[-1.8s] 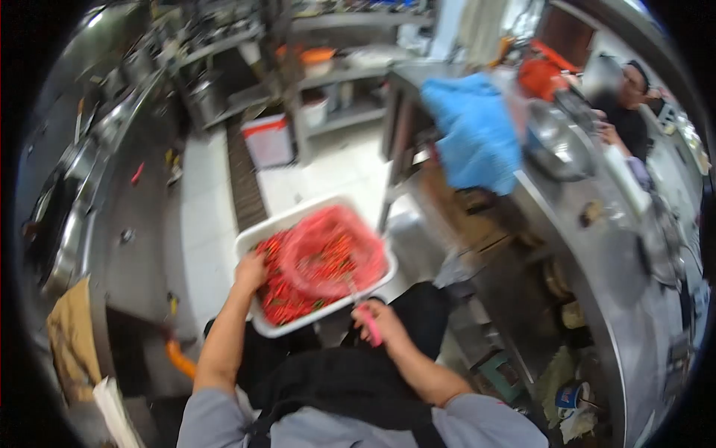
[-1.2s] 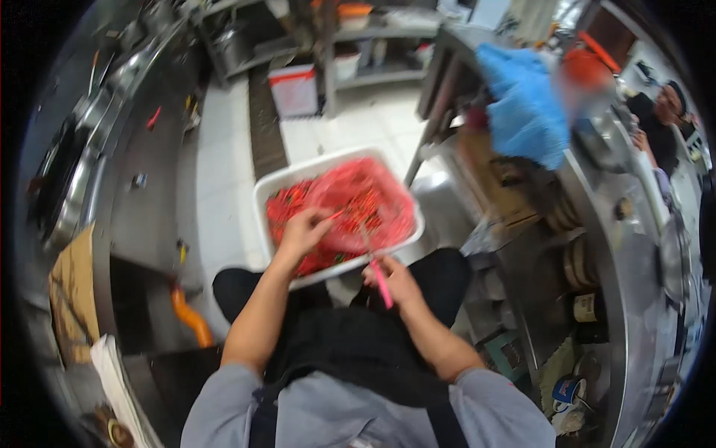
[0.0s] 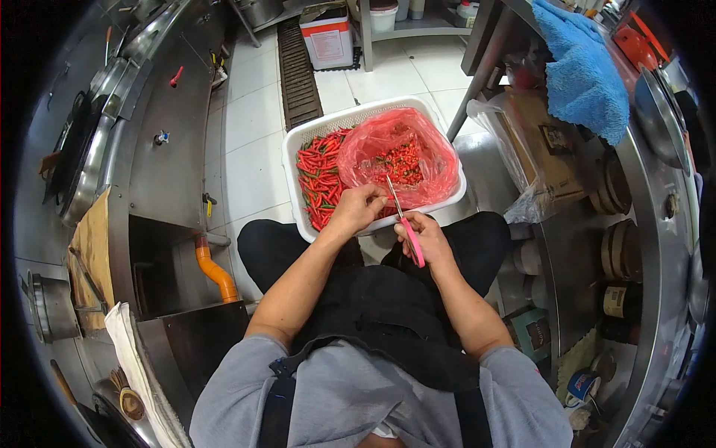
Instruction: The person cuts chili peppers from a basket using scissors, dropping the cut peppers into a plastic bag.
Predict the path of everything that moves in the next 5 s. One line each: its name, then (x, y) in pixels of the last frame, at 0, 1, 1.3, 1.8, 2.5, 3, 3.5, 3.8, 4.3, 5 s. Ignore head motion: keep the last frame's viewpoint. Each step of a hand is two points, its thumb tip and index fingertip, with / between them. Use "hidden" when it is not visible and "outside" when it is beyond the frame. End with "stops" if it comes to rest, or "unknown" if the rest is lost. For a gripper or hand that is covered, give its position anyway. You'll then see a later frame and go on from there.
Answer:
pink-handled scissors: (405, 224) (411, 215) (430, 224) (422, 245) (428, 240) (410, 246) (401, 224) (403, 223) (403, 222) (410, 223)
red chili peppers: (387, 199) (382, 176) hidden hidden hidden hidden hidden hidden hidden hidden
red chili peppers: hidden hidden hidden hidden hidden (359, 175) (382, 198) (377, 192) (389, 195) (399, 194)
left hand: (384, 200)/(381, 196) (381, 181)/(381, 176) (320, 152)/(325, 146) (338, 181)/(332, 177) (316, 176)/(318, 173) (356, 178)/(356, 174) (380, 200)/(379, 198) (373, 194)/(374, 191) (385, 197)/(385, 193) (399, 196)/(397, 195)
right hand: (396, 228)/(398, 220) (402, 218)/(405, 214) (421, 227)/(422, 223) (411, 236)/(415, 227) (419, 242)/(422, 236) (396, 244)/(402, 227) (390, 227)/(394, 217) (394, 228)/(397, 221) (392, 228)/(394, 219) (399, 229)/(401, 220)

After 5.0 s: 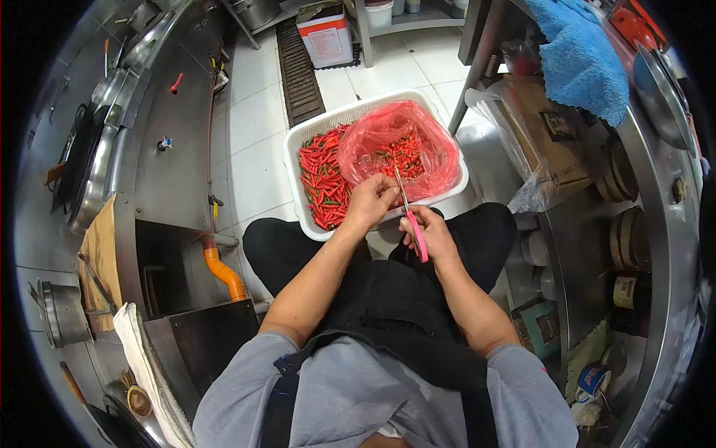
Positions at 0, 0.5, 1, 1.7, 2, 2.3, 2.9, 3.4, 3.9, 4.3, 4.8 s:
pink-handled scissors: (411, 216) (417, 206) (422, 213) (406, 220) (409, 210) (411, 219) (412, 221) (407, 212) (425, 211) (421, 224) (416, 228)
red chili peppers: (398, 187) (390, 159) hidden hidden hidden hidden hidden hidden hidden hidden hidden
red chili peppers: hidden hidden hidden (380, 180) (393, 187) (383, 185) (385, 185) (389, 186) hidden hidden hidden
left hand: (398, 189)/(396, 188) (385, 168)/(386, 160) (312, 157)/(314, 152) (372, 186)/(372, 180) (384, 193)/(383, 189) (381, 190)/(376, 187) (382, 188)/(377, 186) (386, 189)/(383, 185) (356, 143)/(356, 132) (319, 154)/(317, 145) (325, 150)/(326, 144)
right hand: (399, 222)/(402, 214) (404, 208)/(408, 204) (415, 216)/(416, 211) (395, 227)/(399, 211) (399, 215)/(401, 208) (401, 224)/(403, 218) (404, 227)/(406, 220) (396, 218)/(399, 210) (414, 218)/(417, 210) (412, 230)/(417, 215) (406, 236)/(412, 220)

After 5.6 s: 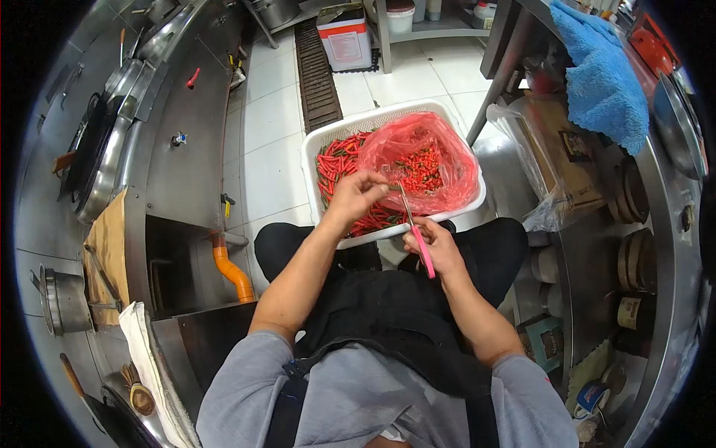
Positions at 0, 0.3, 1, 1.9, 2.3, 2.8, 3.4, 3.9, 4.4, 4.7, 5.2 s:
pink-handled scissors: (415, 231) (418, 220) (422, 225) (429, 217) (444, 221) (454, 235) (482, 242) (466, 237) (448, 248) (430, 250) (414, 231)
red plastic bag: (418, 164) (418, 164) (418, 164) (418, 164) (418, 164) (426, 155) (412, 149) (412, 157) stops
red chili peppers: (393, 187) (405, 195) (408, 199) (416, 189) hidden hidden hidden hidden hidden hidden hidden
left hand: (386, 188)/(386, 183) (399, 199)/(399, 197) (404, 201)/(402, 196) (416, 193)/(412, 189) (400, 166)/(400, 157) (392, 119)/(391, 109) (450, 177)/(445, 171) (448, 210)/(445, 189) (330, 182)/(329, 176) (346, 191)/(342, 187) (389, 207)/(386, 200)
right hand: (404, 238)/(408, 222) (409, 225)/(412, 217) (413, 229)/(416, 221) (419, 220)/(421, 218) (436, 221)/(436, 220) (448, 238)/(447, 232) (477, 243)/(475, 238) (457, 241)/(459, 232) (436, 257)/(441, 237) (420, 260)/(424, 242) (404, 239)/(407, 224)

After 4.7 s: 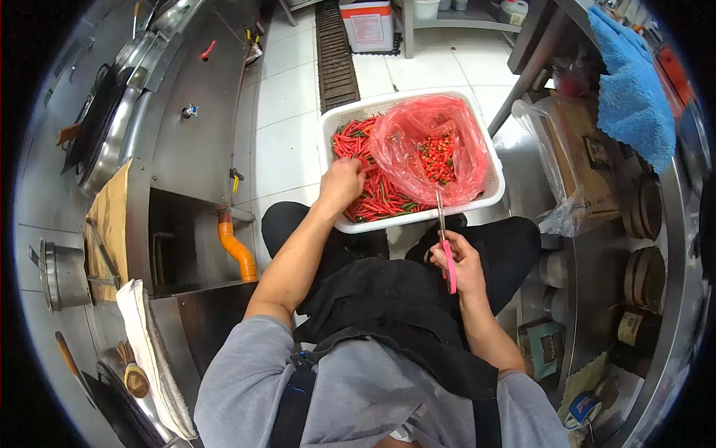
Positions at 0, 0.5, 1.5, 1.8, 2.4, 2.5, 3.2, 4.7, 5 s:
pink-handled scissors: (445, 243) (431, 222) (445, 212) (446, 218) (445, 212) (446, 211) (446, 223) (443, 216) (445, 222)
red chili peppers: hidden (414, 196) (431, 185) (435, 187) (435, 184) (433, 176) hidden hidden hidden
left hand: (362, 173)/(358, 170) (408, 194)/(405, 187) (429, 187)/(425, 180) (433, 189)/(427, 185) (431, 187)/(427, 182) (427, 179)/(425, 175) (377, 183)/(367, 181) (426, 194)/(422, 187) (425, 188)/(420, 183)
right hand: (434, 252)/(440, 233) (420, 229)/(424, 214) (434, 218)/(438, 211) (434, 223)/(437, 214) (434, 216)/(437, 209) (436, 215)/(438, 211) (437, 229)/(439, 220) (432, 223)/(436, 215) (436, 227)/(439, 219)

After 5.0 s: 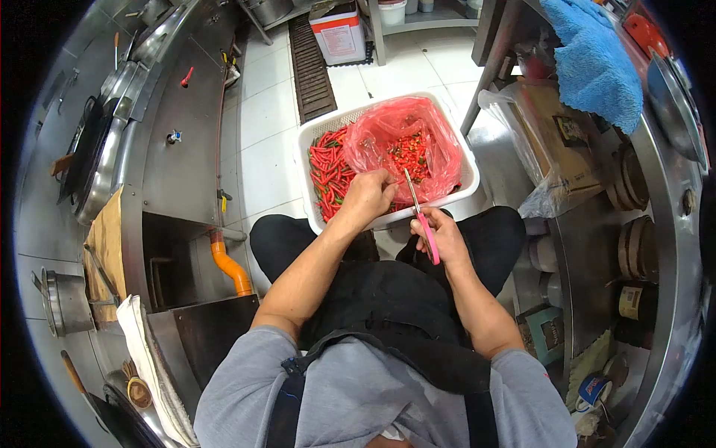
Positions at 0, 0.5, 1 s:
left hand: (396, 187)/(391, 183) (398, 176)/(395, 169) (358, 202)/(347, 201)

